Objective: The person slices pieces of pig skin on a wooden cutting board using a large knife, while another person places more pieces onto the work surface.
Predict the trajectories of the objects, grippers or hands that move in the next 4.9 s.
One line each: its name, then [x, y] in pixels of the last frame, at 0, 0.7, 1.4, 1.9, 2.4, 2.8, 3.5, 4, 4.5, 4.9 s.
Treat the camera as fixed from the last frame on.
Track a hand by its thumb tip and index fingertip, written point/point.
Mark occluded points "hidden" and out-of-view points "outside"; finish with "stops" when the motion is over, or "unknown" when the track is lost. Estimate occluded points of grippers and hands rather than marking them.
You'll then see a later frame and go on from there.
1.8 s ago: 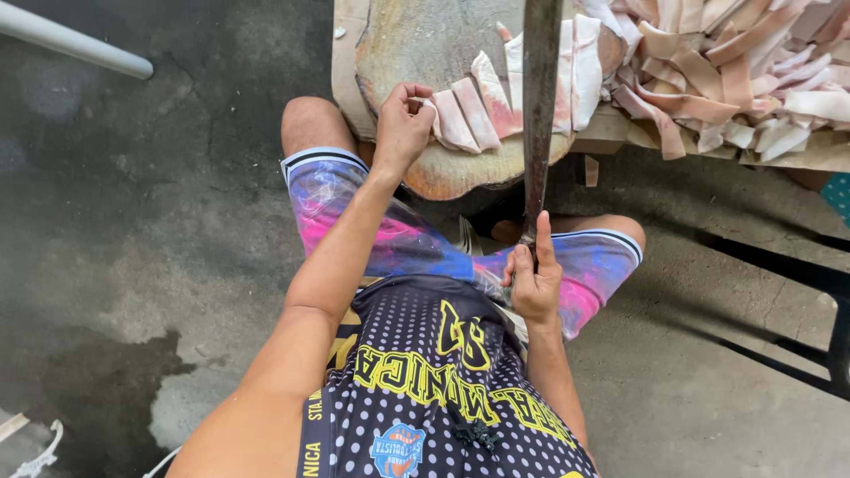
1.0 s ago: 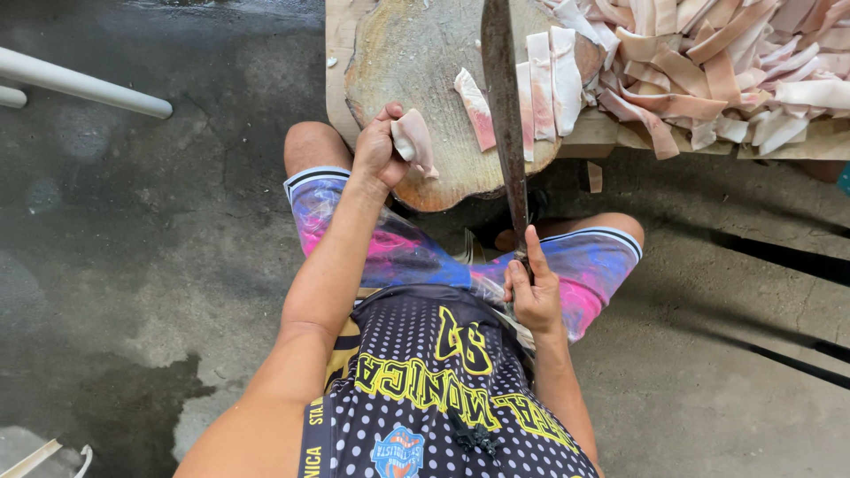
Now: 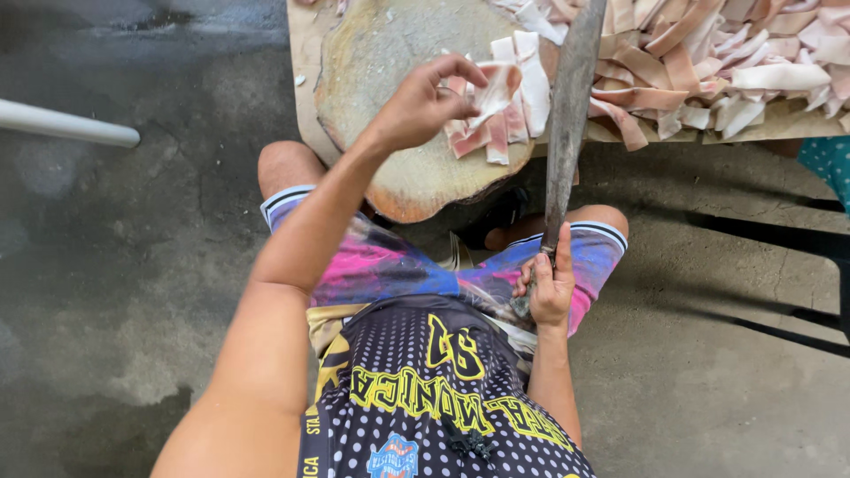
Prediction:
large machete-like knife: [566, 139] [593, 165] [667, 146] [500, 157] [500, 153] [494, 132] [496, 88] [482, 111] [454, 125] [551, 85]
bunch of pink and white pig skin strips: [494, 104] [484, 124] outside hidden hidden hidden hidden hidden hidden hidden
long white piece of pig skin: hidden hidden outside outside outside [415, 116] [412, 142] [411, 134] [422, 131] [423, 129]
left hand: [467, 96]/[477, 74] [460, 136]/[465, 107] outside unknown
right hand: [540, 259]/[566, 226] [562, 252]/[591, 223] [600, 247]/[633, 224] [506, 237]/[526, 203] [514, 226]/[516, 198] [500, 215]/[507, 187] [504, 229]/[519, 183] [497, 219]/[509, 181] [477, 214]/[482, 176] [519, 229]/[551, 194]

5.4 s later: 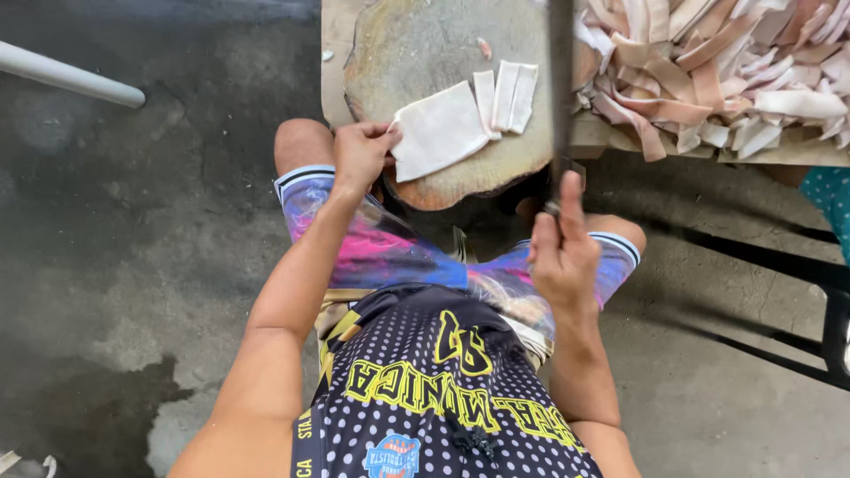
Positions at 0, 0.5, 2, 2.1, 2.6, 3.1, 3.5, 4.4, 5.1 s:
large machete-like knife: [562, 93] [500, 118] [592, 127] [519, 125] [551, 115] [572, 168] [531, 151] [659, 155] [531, 141]
long white piece of pig skin: [452, 123] [453, 123] [473, 110] [473, 115] [481, 109] [462, 113] [421, 122] [808, 14] hidden
left hand: [397, 132]/[398, 131] [396, 129]/[397, 131] [413, 128]/[413, 127] [413, 130]/[414, 129] [465, 120]/[472, 93] [435, 146]/[499, 119] [413, 141]/[453, 123] outside outside
right hand: [537, 225]/[562, 182] [508, 226]/[523, 190] [531, 271]/[574, 255] [492, 252]/[516, 229] [522, 249]/[548, 213] [532, 263]/[564, 235] [517, 247]/[539, 214] [607, 235]/[637, 217] [533, 221]/[545, 193]

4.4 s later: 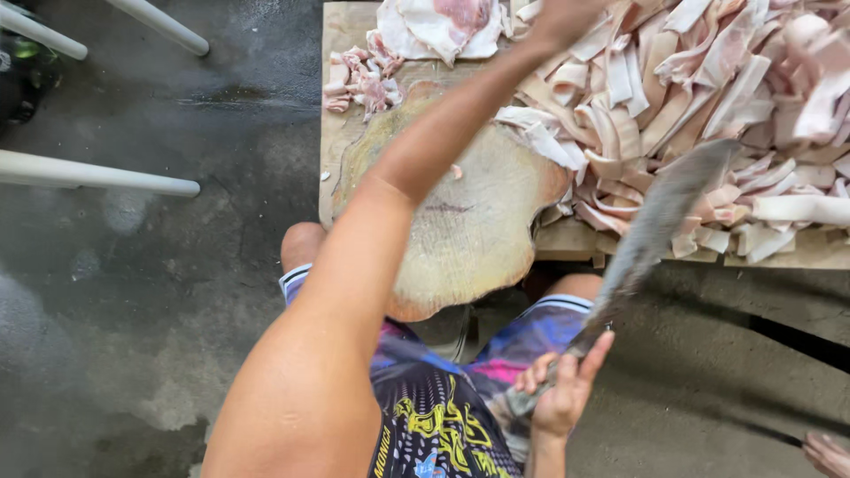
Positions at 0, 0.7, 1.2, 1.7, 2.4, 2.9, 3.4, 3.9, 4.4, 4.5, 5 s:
large machete-like knife: [628, 272] [499, 249] [493, 264] [477, 275] [483, 265] [418, 245] [450, 252] [503, 265] [434, 217] [454, 228] [408, 214]
pig skin piece with red meat patch: [441, 24] [443, 13] [376, 220] [391, 233] [378, 299] [377, 271] [378, 266] [383, 253] [363, 265] [362, 265] [360, 248]
left hand: [608, 14]/outside [439, 13]/[426, 7] [429, 261]/[432, 246] [382, 197]/[370, 174] [359, 243]/[364, 225] [360, 244]/[365, 235] [361, 241]/[367, 231] [376, 225]/[381, 217] [370, 223]/[374, 214] [374, 221]/[375, 218] [381, 213]/[379, 203]
right hand: [572, 362]/[610, 339] [501, 336]/[518, 301] [495, 343]/[512, 306] [482, 346]/[494, 309] [479, 343]/[495, 310] [436, 331]/[443, 298] [448, 343]/[456, 317] [473, 390]/[474, 374] [452, 319]/[462, 283] [459, 343]/[472, 307] [439, 317]/[443, 285]

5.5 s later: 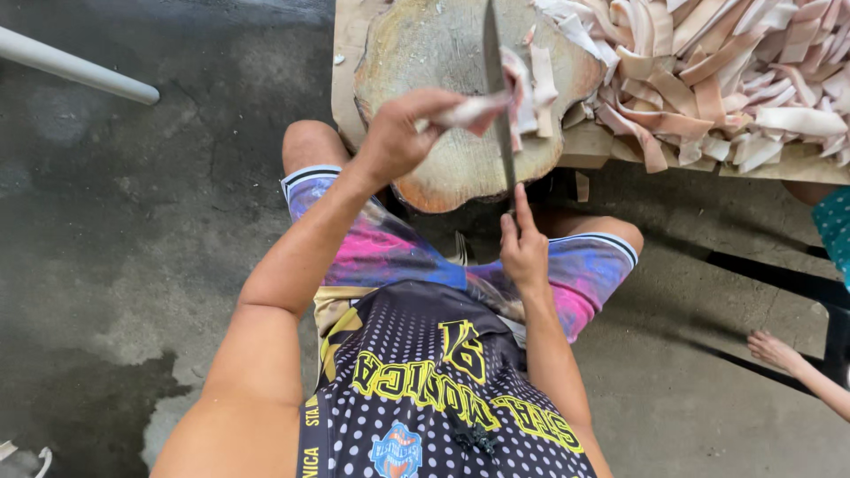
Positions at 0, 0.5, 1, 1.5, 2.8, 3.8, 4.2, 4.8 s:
large machete-like knife: [503, 126] [477, 127] [534, 114] [482, 124] [473, 143] [623, 141] [636, 147] [589, 139]
pig skin piece with red meat patch: [481, 109] [443, 138] [451, 136] [482, 129] [482, 129] [568, 70] [541, 92] [532, 102]
left hand: [444, 130]/[458, 110] [429, 147]/[413, 129] [450, 149]/[426, 120] [439, 144]/[429, 130] [404, 141]/[396, 129] [477, 118]/[565, 60] [498, 111]/[515, 93] [487, 127]/[510, 99]
right hand: [504, 221]/[522, 188] [479, 231]/[496, 195] [518, 216]/[543, 174] [484, 219]/[499, 182] [493, 236]/[500, 199] [573, 240]/[604, 216] [580, 239]/[610, 217] [557, 231]/[583, 203]

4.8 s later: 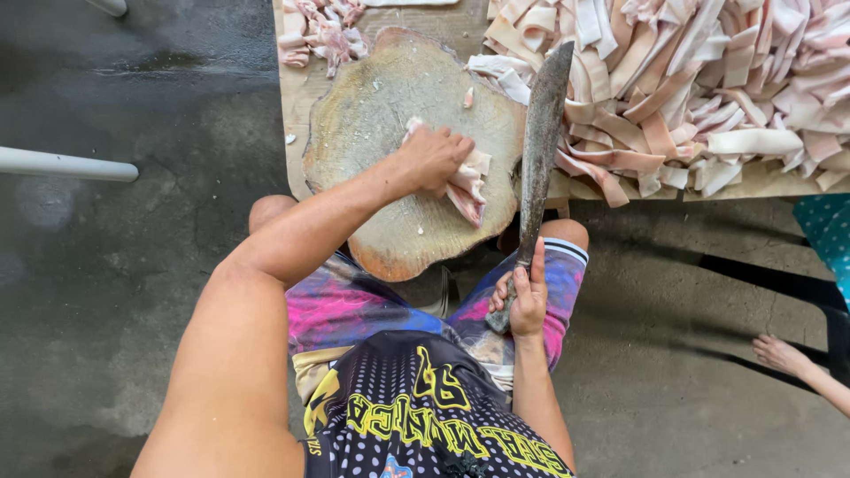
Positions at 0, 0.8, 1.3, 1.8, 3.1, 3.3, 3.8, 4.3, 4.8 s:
large machete-like knife: [537, 179] [585, 169] [541, 181] [506, 200] [433, 204] [443, 217] [436, 210] [552, 227] [479, 175]
pig skin piece with red meat patch: [458, 173] outside hidden hidden hidden hidden hidden hidden hidden
wide white square of pig skin: [409, 3] [409, 3] [409, 3] outside [397, 212] [398, 223] [403, 207] [403, 209] [395, 203]
left hand: [438, 181]/[456, 153] [624, 15]/outside [427, 79]/[435, 80] outside [354, 218]/[357, 205] [349, 195]/[352, 180] [353, 187]/[357, 173] [360, 188]/[363, 173] [361, 181]/[364, 166]
right hand: [519, 272]/[541, 240] [552, 259]/[577, 232] [531, 276]/[553, 243] [509, 276]/[524, 245] [447, 290]/[453, 259] [460, 297]/[465, 263] [452, 298]/[459, 271] [488, 329]/[506, 305] [482, 283]/[499, 244]

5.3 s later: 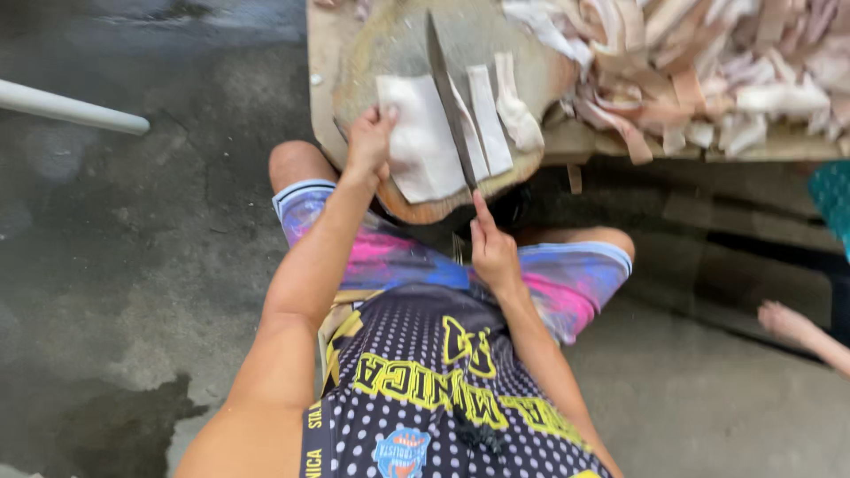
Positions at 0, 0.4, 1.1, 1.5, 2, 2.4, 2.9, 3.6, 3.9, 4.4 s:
large machete-like knife: [458, 133] [503, 136] [505, 132] [571, 130] [540, 128] [468, 145] [526, 126] [455, 138] [558, 121] [450, 141]
wide white square of pig skin: [425, 137] [398, 135] [441, 146] [442, 146] [432, 148] [426, 144] [445, 163] [438, 158] [433, 157] [421, 159]
left hand: [401, 124]/[406, 121] [390, 157]/[373, 132] [411, 176]/[402, 129] [387, 148]/[386, 141] [391, 155]/[390, 147] [385, 155]/[384, 146] [436, 147]/[453, 130] [406, 146]/[407, 141] [408, 130]/[408, 128] [402, 154]/[399, 133]
right hand: [476, 234]/[481, 202] [512, 213]/[521, 181] [513, 217]/[523, 184] [536, 261]/[570, 247] [535, 254]/[552, 215] [492, 235]/[498, 204] [528, 230]/[544, 191] [481, 233]/[485, 200] [534, 244]/[557, 209] [469, 222]/[475, 192]

